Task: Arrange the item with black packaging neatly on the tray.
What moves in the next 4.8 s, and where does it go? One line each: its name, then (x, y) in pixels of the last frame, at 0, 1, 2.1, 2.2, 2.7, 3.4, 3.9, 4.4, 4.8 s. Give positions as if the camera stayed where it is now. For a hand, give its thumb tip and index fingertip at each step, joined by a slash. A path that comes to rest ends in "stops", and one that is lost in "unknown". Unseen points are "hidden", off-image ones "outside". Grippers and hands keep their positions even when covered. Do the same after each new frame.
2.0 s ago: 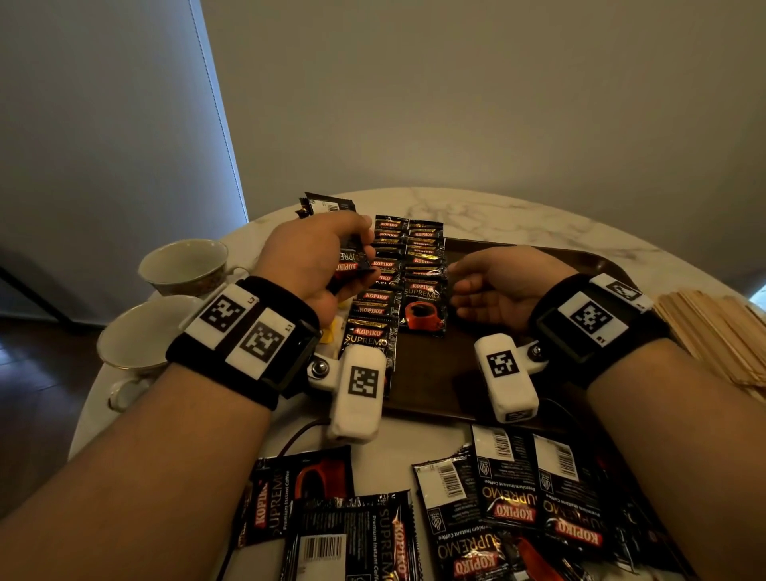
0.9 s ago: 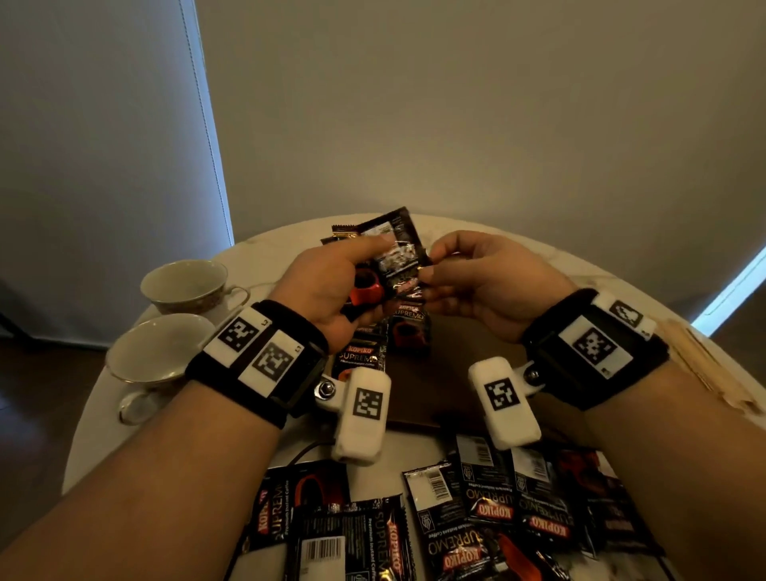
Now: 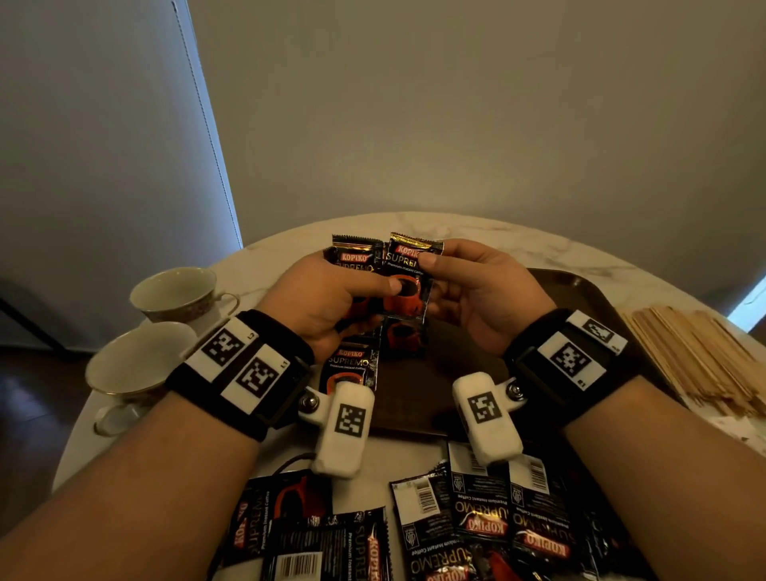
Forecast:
small stack of black coffee sachets: (356, 273) (332, 260) (354, 281) (356, 281) (357, 281) (330, 269) (332, 272) (341, 277) (340, 260)
black Kopiko coffee sachet: (409, 277) (405, 339) (402, 350) (402, 350) (402, 350) (402, 350) hidden hidden hidden
black Kopiko coffee sachet: hidden hidden (368, 273) (377, 280) (395, 282) (406, 355) stops
black Kopiko coffee sachet: hidden hidden hidden hidden hidden (346, 277) (348, 279) (358, 286) (403, 256)
left hand: (399, 287)/(394, 263) (358, 254)/(356, 253) (383, 276)/(379, 269) (392, 286)/(393, 276) (401, 293)/(397, 269) (350, 255)/(346, 248) (352, 254)/(347, 248) (361, 266)/(357, 256) (395, 263)/(379, 245)
right hand: (421, 259)/(426, 261) (429, 329)/(428, 322) (406, 278)/(405, 287) (400, 280)/(401, 284) (418, 265)/(419, 260) (424, 337)/(427, 329) (427, 319)/(425, 322) (418, 303)/(422, 318) (422, 266)/(424, 266)

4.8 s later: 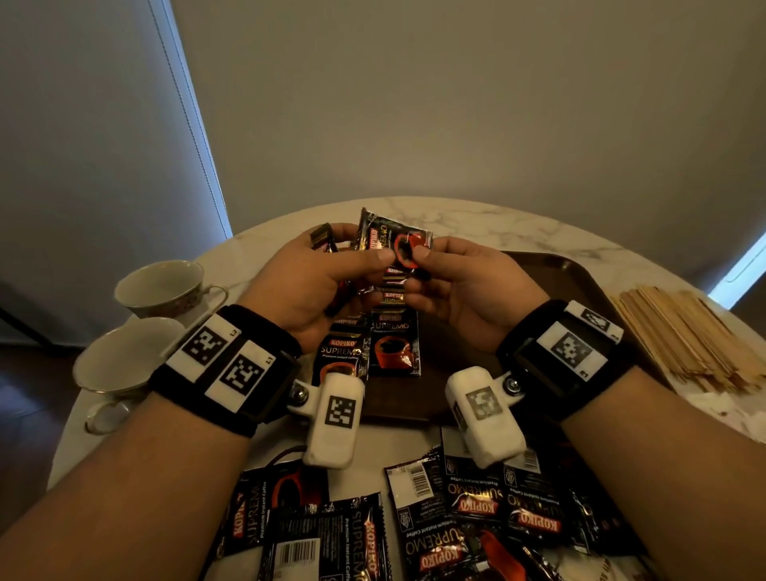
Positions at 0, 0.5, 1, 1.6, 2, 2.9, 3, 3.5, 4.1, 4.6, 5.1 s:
small stack of black coffee sachets: (329, 249) (327, 273) (311, 266) (318, 256) (359, 264) (395, 366) stops
black Kopiko coffee sachet: (393, 244) (382, 263) (396, 323) (388, 361) (389, 363) hidden hidden hidden hidden hidden hidden
left hand: (385, 252)/(368, 233) (366, 234)/(367, 240) (320, 241)/(329, 230) (311, 238)/(317, 229) (367, 260)/(365, 251) (337, 248)/(344, 267) (349, 256)/(355, 272) (367, 273)/(369, 288) (364, 273)/(364, 285) (367, 270)/(368, 270) (342, 247)/(342, 248)
right hand: (412, 254)/(413, 254) (399, 283)/(397, 265) (429, 326)/(423, 314) (417, 360)/(418, 350) (400, 295)/(406, 291) (420, 376)/(422, 362) (415, 378)/(419, 366) (422, 367)/(423, 365) (435, 331)/(428, 326) (425, 283)/(417, 287) (423, 259)/(420, 259)

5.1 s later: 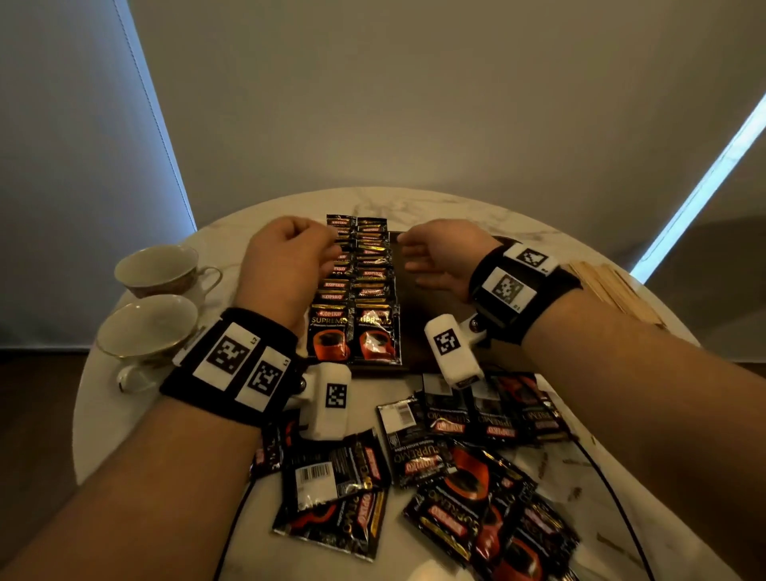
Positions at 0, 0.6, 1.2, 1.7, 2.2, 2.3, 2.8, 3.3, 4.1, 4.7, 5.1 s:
large bunch of black coffee sachets: (415, 446) (415, 446) (386, 453) (382, 455) (367, 460) (361, 446) (341, 404) (373, 335) (359, 288) (371, 256) (374, 242)
black Kopiko coffee sachet: hidden hidden (401, 580) (372, 577) outside outside (334, 495) (344, 494) stops
left hand: (331, 230)/(332, 230) (364, 413)/(349, 402) (315, 533)/(308, 446) (359, 578)/(330, 431) outside/(344, 432) outside/(338, 425) (344, 479)/(312, 400) (338, 383)/(336, 358) (331, 296)/(335, 287) (353, 186)/(392, 228) (392, 237)/(396, 242)
right hand: (399, 240)/(396, 240) (460, 427)/(484, 411) (449, 512)/(419, 420) (448, 539)/(385, 433) (436, 528)/(363, 426) (419, 484)/(358, 416) (379, 407)/(332, 381) (410, 325)/(395, 311) (388, 297)/(366, 271) (377, 263)/(366, 238) (392, 240)/(370, 240)

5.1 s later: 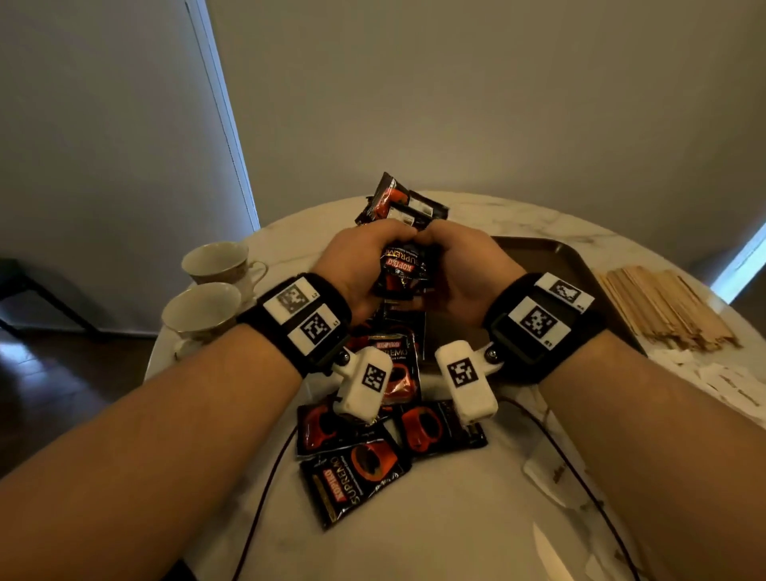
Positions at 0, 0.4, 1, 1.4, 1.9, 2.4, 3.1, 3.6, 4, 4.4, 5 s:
large bunch of black coffee sachets: (402, 240) (391, 232) (393, 249) (379, 250) (364, 245) (369, 237) (363, 235) (359, 234) (350, 235) (350, 236) (359, 240)
black Kopiko coffee sachet: hidden hidden hidden (381, 206) (391, 196) (390, 200) (397, 207) (389, 193) (428, 218) (420, 223) (417, 216)
left hand: (414, 234)/(421, 239) (407, 226)/(411, 227) (415, 230)/(427, 229) (403, 235)/(410, 229) (379, 226)/(389, 231) (400, 241)/(405, 233) (401, 237)/(400, 232) (393, 224)/(396, 228) (374, 222)/(374, 226) (376, 225)/(376, 228) (384, 230)/(383, 233)
right hand: (416, 237)/(398, 238) (413, 229)/(400, 208) (389, 284)/(382, 209) (407, 222)/(400, 211) (426, 218)/(439, 207) (409, 227)/(417, 199) (423, 204)/(415, 207) (420, 229)/(418, 218) (456, 243)/(459, 235) (449, 244)/(456, 245) (452, 229)/(452, 232)

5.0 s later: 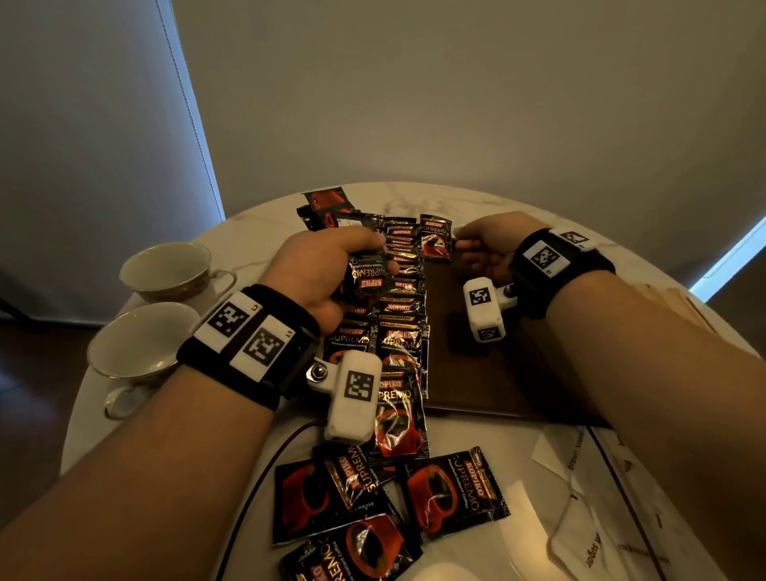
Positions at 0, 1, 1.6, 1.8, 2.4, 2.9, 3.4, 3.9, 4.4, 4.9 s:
large bunch of black coffee sachets: (353, 249) (341, 247) (350, 234) (353, 234) (334, 233) (334, 234) (355, 247) (350, 247) (369, 252) (343, 242)
black Kopiko coffee sachet: hidden (404, 251) (427, 232) (431, 235) (460, 226) (434, 247) (438, 239) stops
black Kopiko coffee sachet: hidden hidden hidden hidden hidden hidden (385, 261) (401, 236) (433, 243) (437, 203)
left hand: (385, 239)/(382, 242) (376, 233)/(377, 233) (395, 242)/(388, 226) (402, 247)/(397, 230) (362, 215)/(363, 220) (360, 217)/(360, 221) (391, 228)/(384, 238) (384, 239)/(381, 241) (413, 267)/(414, 249) (368, 227)/(373, 229)
right hand: (454, 234)/(454, 237) (398, 277)/(388, 206) (416, 215)/(421, 221) (428, 193)/(412, 211) (472, 231)/(474, 227) (451, 252)/(455, 254) (437, 221)/(442, 229) (421, 238)/(419, 228) (431, 212)/(429, 211) (448, 219)/(443, 208)

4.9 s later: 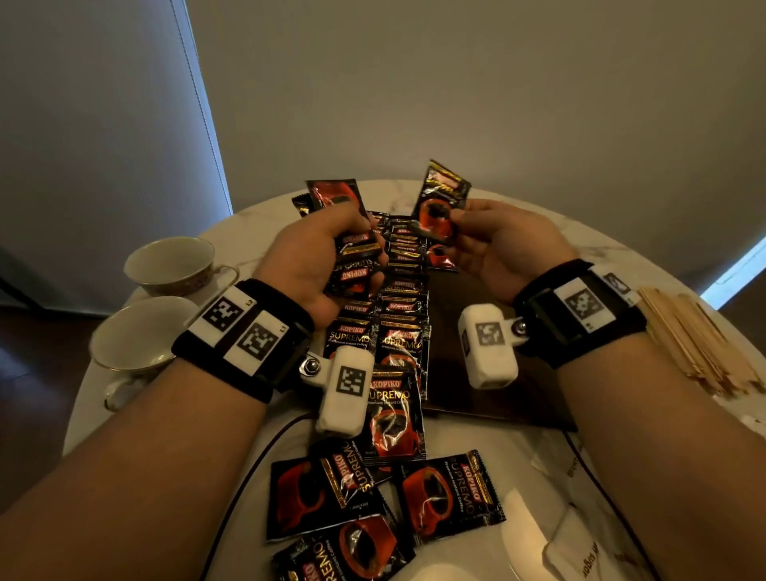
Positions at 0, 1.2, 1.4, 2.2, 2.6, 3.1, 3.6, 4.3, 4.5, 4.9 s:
large bunch of black coffee sachets: (345, 240) (351, 243) (352, 245) (364, 262) (350, 240) (344, 232) (358, 242) (338, 238) (336, 237) (333, 233)
black Kopiko coffee sachet: (439, 202) (439, 254) stops
black Kopiko coffee sachet: hidden hidden hidden (409, 233) (404, 251) (411, 243) (420, 256) (464, 221) (458, 259) (445, 265)
left hand: (371, 225)/(376, 228) (373, 236)/(379, 239) (373, 237)/(376, 238) (411, 258)/(408, 256) (407, 232)/(400, 233) (391, 228)/(386, 226) (399, 260)/(396, 241) (379, 212)/(376, 226) (373, 215)/(369, 225) (368, 213)/(367, 221)
right hand: (452, 218)/(448, 207) (465, 247)/(463, 254) (466, 244)/(461, 247) (433, 209)/(428, 223) (422, 246)/(412, 223) (413, 275)/(396, 238) (412, 248)/(408, 230) (474, 230)/(473, 222) (475, 267)/(474, 259) (458, 267)/(463, 267)

